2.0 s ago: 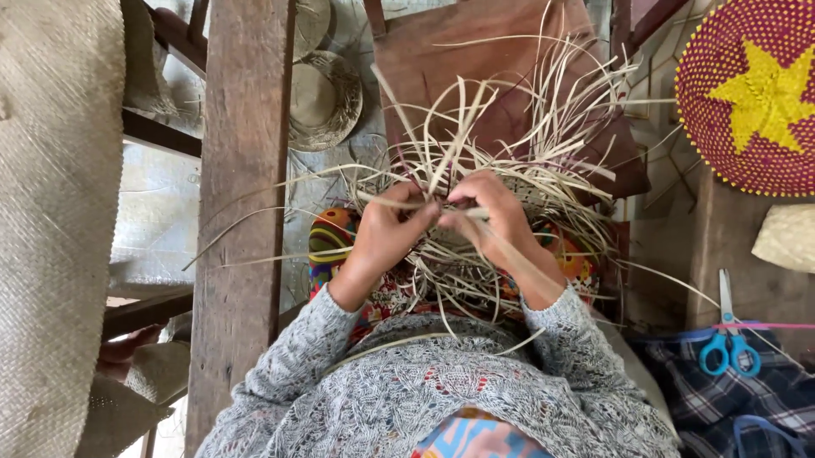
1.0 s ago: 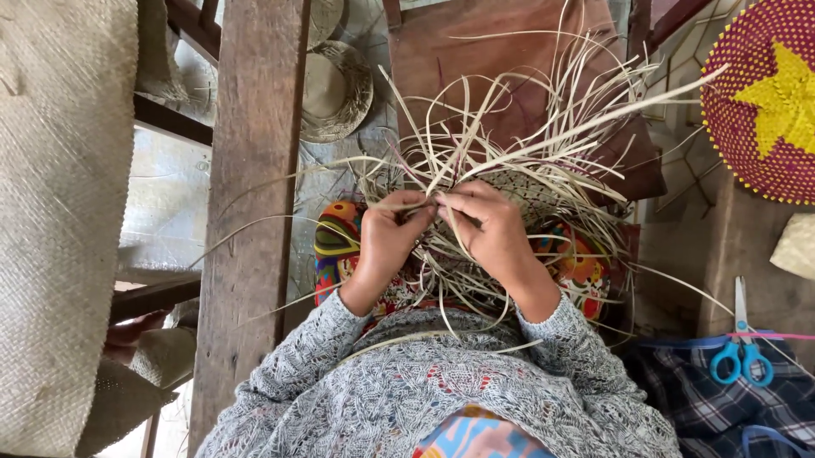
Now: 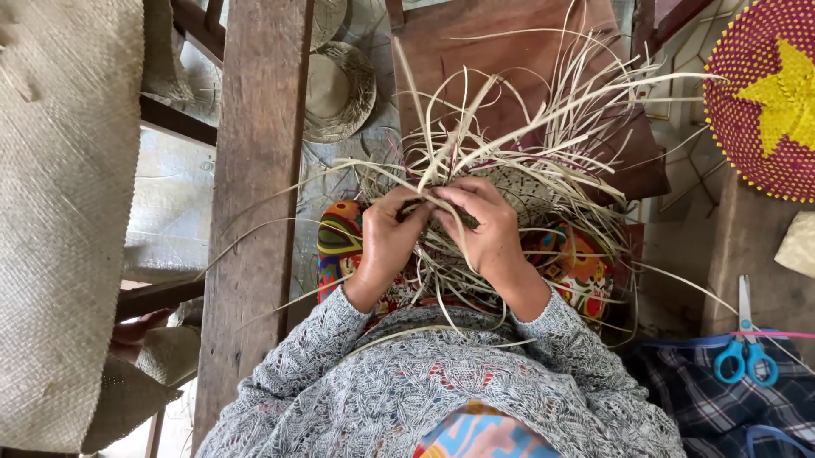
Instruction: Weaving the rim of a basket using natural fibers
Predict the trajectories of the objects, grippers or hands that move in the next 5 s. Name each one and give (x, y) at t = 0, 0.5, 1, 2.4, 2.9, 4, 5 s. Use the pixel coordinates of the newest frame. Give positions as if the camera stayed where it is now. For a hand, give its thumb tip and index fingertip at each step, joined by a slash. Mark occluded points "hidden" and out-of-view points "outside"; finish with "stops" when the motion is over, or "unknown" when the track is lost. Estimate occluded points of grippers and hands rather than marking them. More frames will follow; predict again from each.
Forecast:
left hand: (428, 199)/(433, 195) (431, 203)/(433, 196) (439, 201)/(440, 192) (444, 186)/(429, 194) (418, 187)/(408, 179) (437, 205)/(434, 195) (441, 207)/(439, 202)
right hand: (438, 206)/(439, 187) (438, 206)/(439, 191) (452, 207)/(450, 204) (565, 232)/(520, 166) (649, 168)/(574, 161) (452, 220)/(439, 199) (465, 205)/(454, 192)

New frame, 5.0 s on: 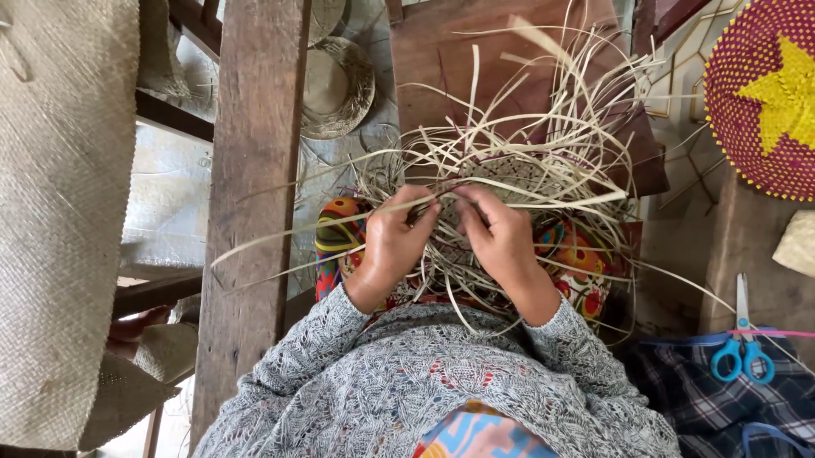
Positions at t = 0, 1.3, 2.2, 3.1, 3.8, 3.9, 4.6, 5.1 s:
right hand: (463, 202)/(452, 189) (438, 216)/(440, 210) (437, 210)/(442, 193) (437, 208)/(446, 201) (450, 205)/(455, 203) (456, 207)/(460, 197) (454, 209)/(466, 196) (441, 199)/(444, 193)

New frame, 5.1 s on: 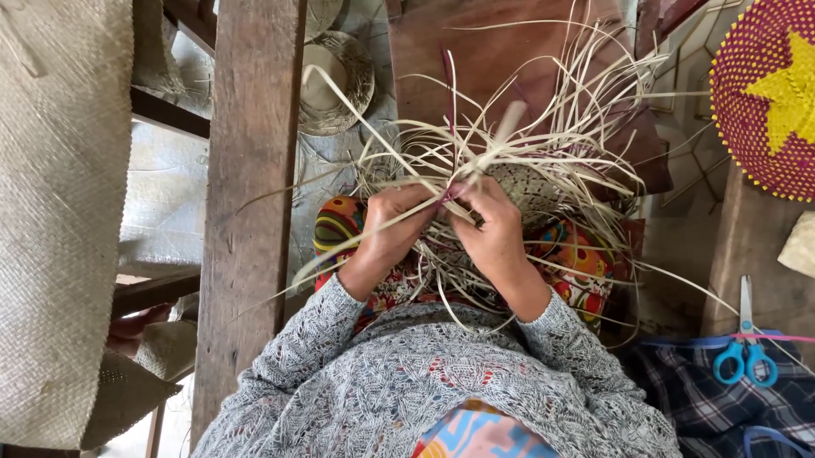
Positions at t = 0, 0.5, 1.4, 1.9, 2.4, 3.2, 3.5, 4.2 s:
left hand: (439, 199)/(446, 200) (440, 195)/(441, 187) (437, 190)/(439, 181) (444, 202)/(447, 196) (435, 211)/(443, 204) (409, 194)/(409, 201) (384, 181)/(384, 196) (414, 181)/(422, 187)
right hand: (441, 200)/(444, 194) (460, 198)/(460, 197) (736, 286)/(737, 298) (435, 218)/(453, 191) (439, 208)/(448, 199) (430, 193)/(427, 185) (429, 196)/(431, 199) (441, 192)/(447, 201)

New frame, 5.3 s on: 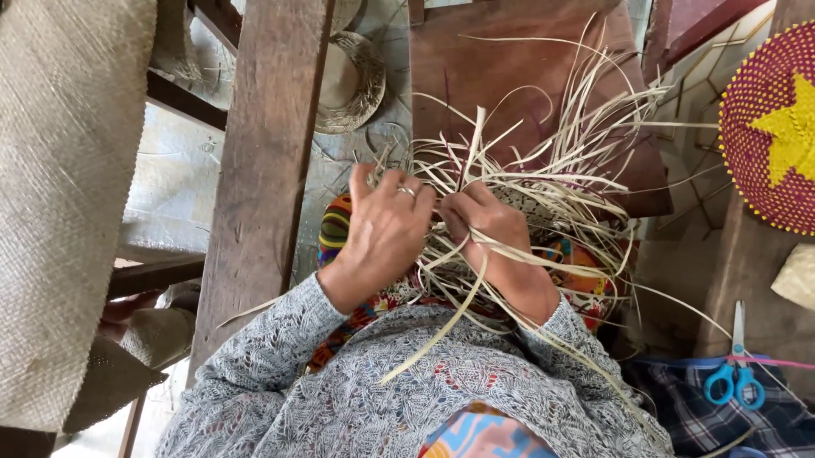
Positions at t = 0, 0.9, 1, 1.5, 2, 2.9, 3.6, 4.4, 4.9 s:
left hand: (413, 201)/(421, 205) (418, 159)/(425, 162) (380, 123)/(373, 116) (456, 220)/(449, 205) (466, 194)/(460, 197) (439, 210)/(435, 200) (440, 210)/(444, 200) (436, 211)/(445, 204) (440, 217)/(438, 212)
right hand: (442, 206)/(445, 207) (468, 198)/(470, 196) (465, 202)/(466, 203) (469, 198)/(473, 188) (453, 233)/(471, 215) (474, 208)/(478, 198) (473, 217)/(475, 225) (462, 220)/(461, 209) (464, 217)/(462, 210)

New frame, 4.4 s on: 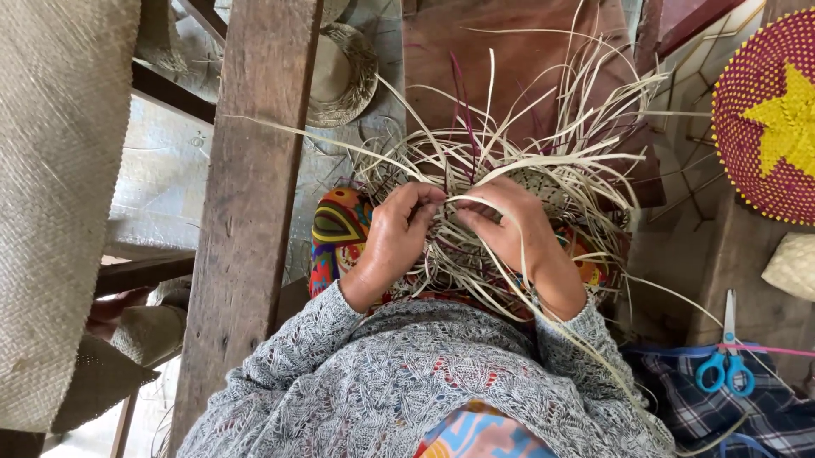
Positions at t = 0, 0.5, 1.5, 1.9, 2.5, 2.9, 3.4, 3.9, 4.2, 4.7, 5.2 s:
left hand: (433, 202)/(442, 195) (437, 208)/(435, 203) (439, 205)/(441, 199) (434, 203)/(438, 194) (431, 202)/(433, 194) (440, 197)/(439, 187) (438, 201)/(450, 192) (449, 199)/(445, 190) (441, 192)/(442, 182) (447, 203)/(457, 182) (452, 205)/(445, 184)

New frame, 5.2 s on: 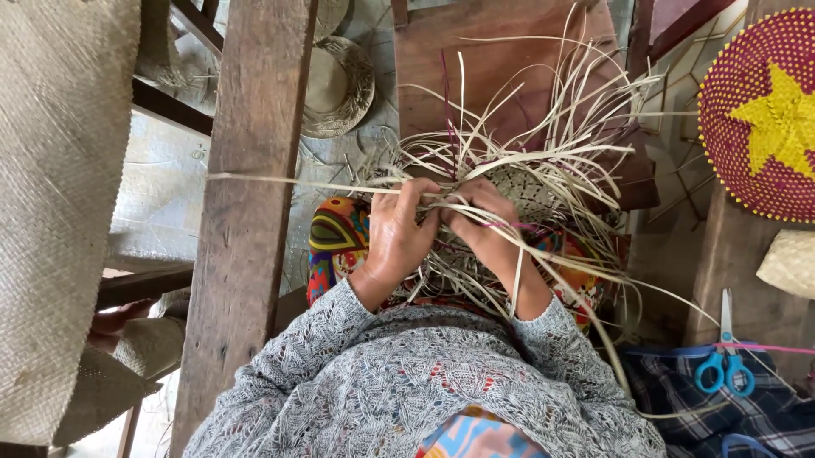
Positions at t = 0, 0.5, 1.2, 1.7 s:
left hand: (443, 210)/(434, 189) (432, 197)/(423, 167) (441, 192)/(431, 170) (433, 189)/(433, 170)
right hand: (444, 213)/(450, 214) (457, 216)/(459, 211) (475, 212)/(456, 223) (461, 198)/(461, 187)

